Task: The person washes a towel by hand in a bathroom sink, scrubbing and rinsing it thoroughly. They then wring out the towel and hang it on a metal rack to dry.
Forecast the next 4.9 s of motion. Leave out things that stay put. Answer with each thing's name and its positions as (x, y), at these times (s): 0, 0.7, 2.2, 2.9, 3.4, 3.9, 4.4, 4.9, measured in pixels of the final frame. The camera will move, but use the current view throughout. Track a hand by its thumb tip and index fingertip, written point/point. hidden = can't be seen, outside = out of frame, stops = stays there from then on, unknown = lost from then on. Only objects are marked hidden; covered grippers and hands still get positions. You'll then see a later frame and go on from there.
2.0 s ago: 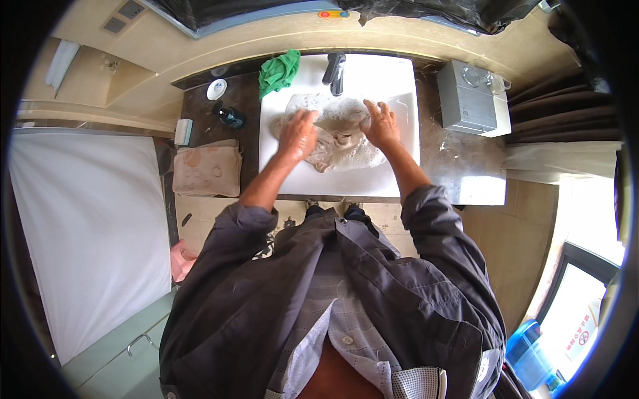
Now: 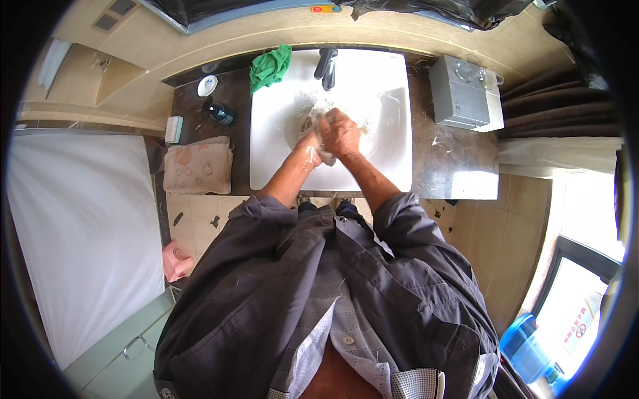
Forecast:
beige towel with pink stripes: (323, 135) (311, 139) (312, 126) (329, 127) (322, 131) (318, 135) (325, 134) (318, 130)
left hand: (323, 120)/(326, 118) (295, 118)/(319, 124) (305, 118)/(323, 117) (308, 112)/(323, 117) (313, 112)/(329, 117) (325, 130)/(327, 116) (304, 131)/(296, 114) (305, 112)/(332, 116)
right hand: (317, 119)/(325, 119) (309, 134)/(318, 131) (296, 134)/(301, 132) (328, 127)/(332, 120) (314, 125)/(323, 126) (330, 130)/(321, 133) (344, 117)/(349, 116) (301, 145)/(312, 140)

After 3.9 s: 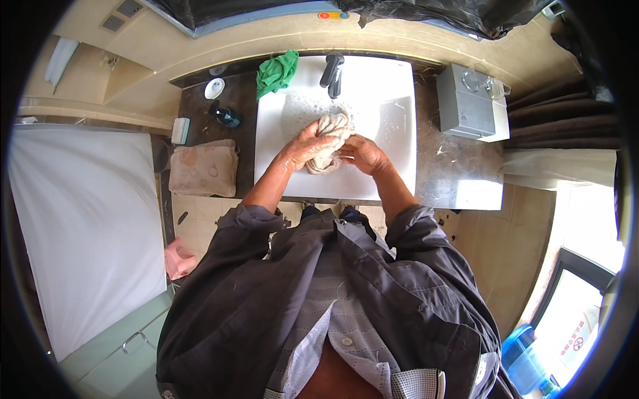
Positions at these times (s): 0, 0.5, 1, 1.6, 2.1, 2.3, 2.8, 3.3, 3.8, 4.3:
beige towel with pink stripes: (329, 142) (337, 141) (330, 137) (339, 133) (321, 137) (323, 139) (340, 132) (325, 135) (330, 137) (334, 136)
left hand: (337, 137)/(339, 124) (316, 137)/(309, 119) (318, 118)/(344, 124) (321, 131)/(325, 137) (304, 112)/(329, 125) (314, 116)/(337, 124) (319, 131)/(319, 133) (305, 116)/(332, 125) (322, 121)/(333, 123) (332, 152)/(320, 127)
right hand: (342, 138)/(333, 140) (356, 126)/(361, 125) (312, 151)/(323, 146) (356, 119)/(381, 107) (323, 136)/(315, 131) (312, 140)/(306, 136) (357, 119)/(372, 108) (316, 137)/(323, 135) (337, 121)/(351, 120) (334, 140)/(337, 116)

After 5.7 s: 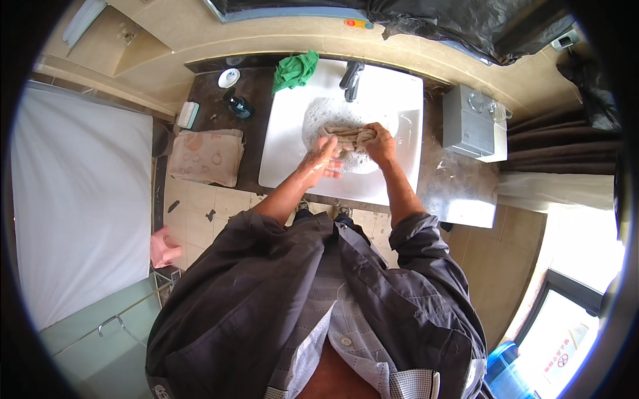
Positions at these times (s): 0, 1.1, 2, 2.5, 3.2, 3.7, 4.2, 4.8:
beige towel with pink stripes: (348, 139) (342, 139) (335, 143) (341, 142) (335, 142) (339, 140) (335, 138) (329, 149)
left hand: (332, 137)/(330, 144) (325, 133)/(322, 133) (330, 120)/(342, 126) (329, 132)/(314, 130) (326, 122)/(334, 124) (321, 135)/(309, 137) (321, 127)/(344, 146) (332, 130)/(344, 138)
right hand: (362, 137)/(363, 127) (369, 127)/(381, 120) (334, 119)/(342, 124) (355, 132)/(363, 132) (340, 118)/(346, 123) (363, 143)/(366, 130) (338, 151)/(337, 145) (327, 173)/(327, 164)

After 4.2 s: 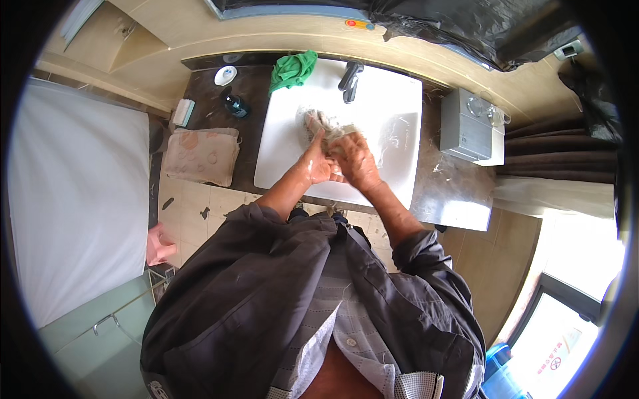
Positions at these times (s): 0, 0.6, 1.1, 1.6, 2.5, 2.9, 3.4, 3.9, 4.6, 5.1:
beige towel with pink stripes: (334, 140) (328, 151) (345, 145) (352, 150) (354, 144) (362, 149) (364, 154) (352, 148) (348, 150) (343, 146)
left hand: (321, 128)/(343, 147) (332, 131)/(344, 139) (335, 132)/(351, 130) (350, 137)/(361, 143) (368, 160)/(361, 151) (357, 135)/(372, 144) (378, 159)/(374, 161) (374, 164)/(355, 152) (360, 154)/(345, 143) (348, 158)/(337, 140)
right hand: (337, 153)/(336, 147) (325, 176)/(326, 167) (368, 121)/(356, 123) (368, 118)/(364, 118) (353, 121)/(356, 119) (393, 115)/(363, 107) (357, 125)/(366, 129) (351, 133)/(354, 133) (347, 135)/(351, 138) (349, 130)/(342, 131)

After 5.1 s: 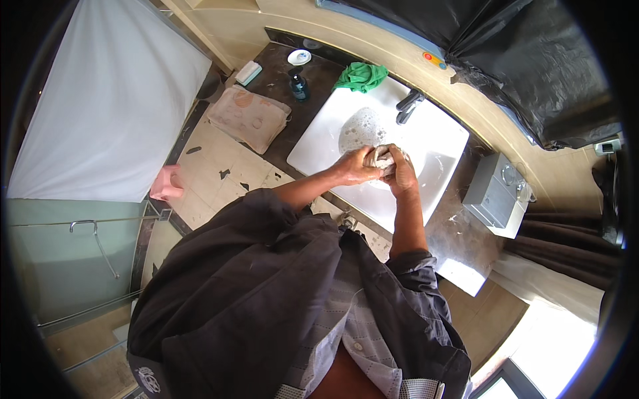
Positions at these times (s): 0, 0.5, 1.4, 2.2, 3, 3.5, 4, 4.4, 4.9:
beige towel with pink stripes: (380, 160) (318, 122) (289, 97) (328, 113) (314, 98) (301, 90) (225, 97) (200, 103) (211, 125)
left hand: (380, 171)/(376, 152) (310, 123)/(319, 112) (275, 106)/(296, 78) (301, 109)/(323, 99) (250, 77)/(253, 69) (229, 72)/(235, 61) (188, 93)/(205, 68) (161, 98)/(168, 87) (162, 99)/(167, 97)
right hand: (391, 147)/(384, 146) (335, 123)/(341, 102) (316, 104)/(323, 107) (375, 100)/(377, 91) (386, 90)/(399, 78) (402, 85)/(411, 73) (330, 57)/(345, 42) (284, 99)/(288, 93) (273, 139)/(284, 129)

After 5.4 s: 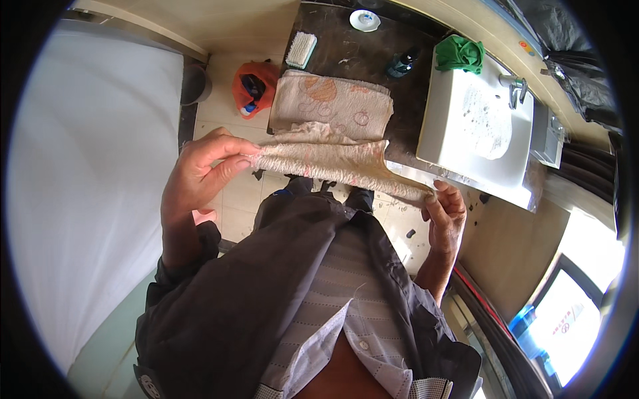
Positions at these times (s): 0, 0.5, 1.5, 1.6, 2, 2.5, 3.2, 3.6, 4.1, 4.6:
beige towel with pink stripes: (334, 162) (320, 173) (328, 99) (329, 94) (332, 79) (324, 125) (328, 116) (331, 111) stops
left hand: (245, 163)/(254, 153) (223, 160)/(226, 143) (206, 65)/(210, 45) (215, 58)/(218, 38) (229, 36)/(234, 27) (242, 147)/(243, 142) (262, 110)/(265, 106) (281, 87)/(274, 79) (296, 131)/(301, 119) (290, 123)/(293, 116)
right hand: (429, 199)/(435, 183) (424, 208)/(435, 179) (465, 94)/(468, 79) (459, 86)/(463, 69) (459, 72)/(462, 62) (404, 176)/(406, 175) (401, 147)/(402, 144) (392, 117)/(404, 117) (372, 138)/(385, 139) (372, 146)/(375, 134)

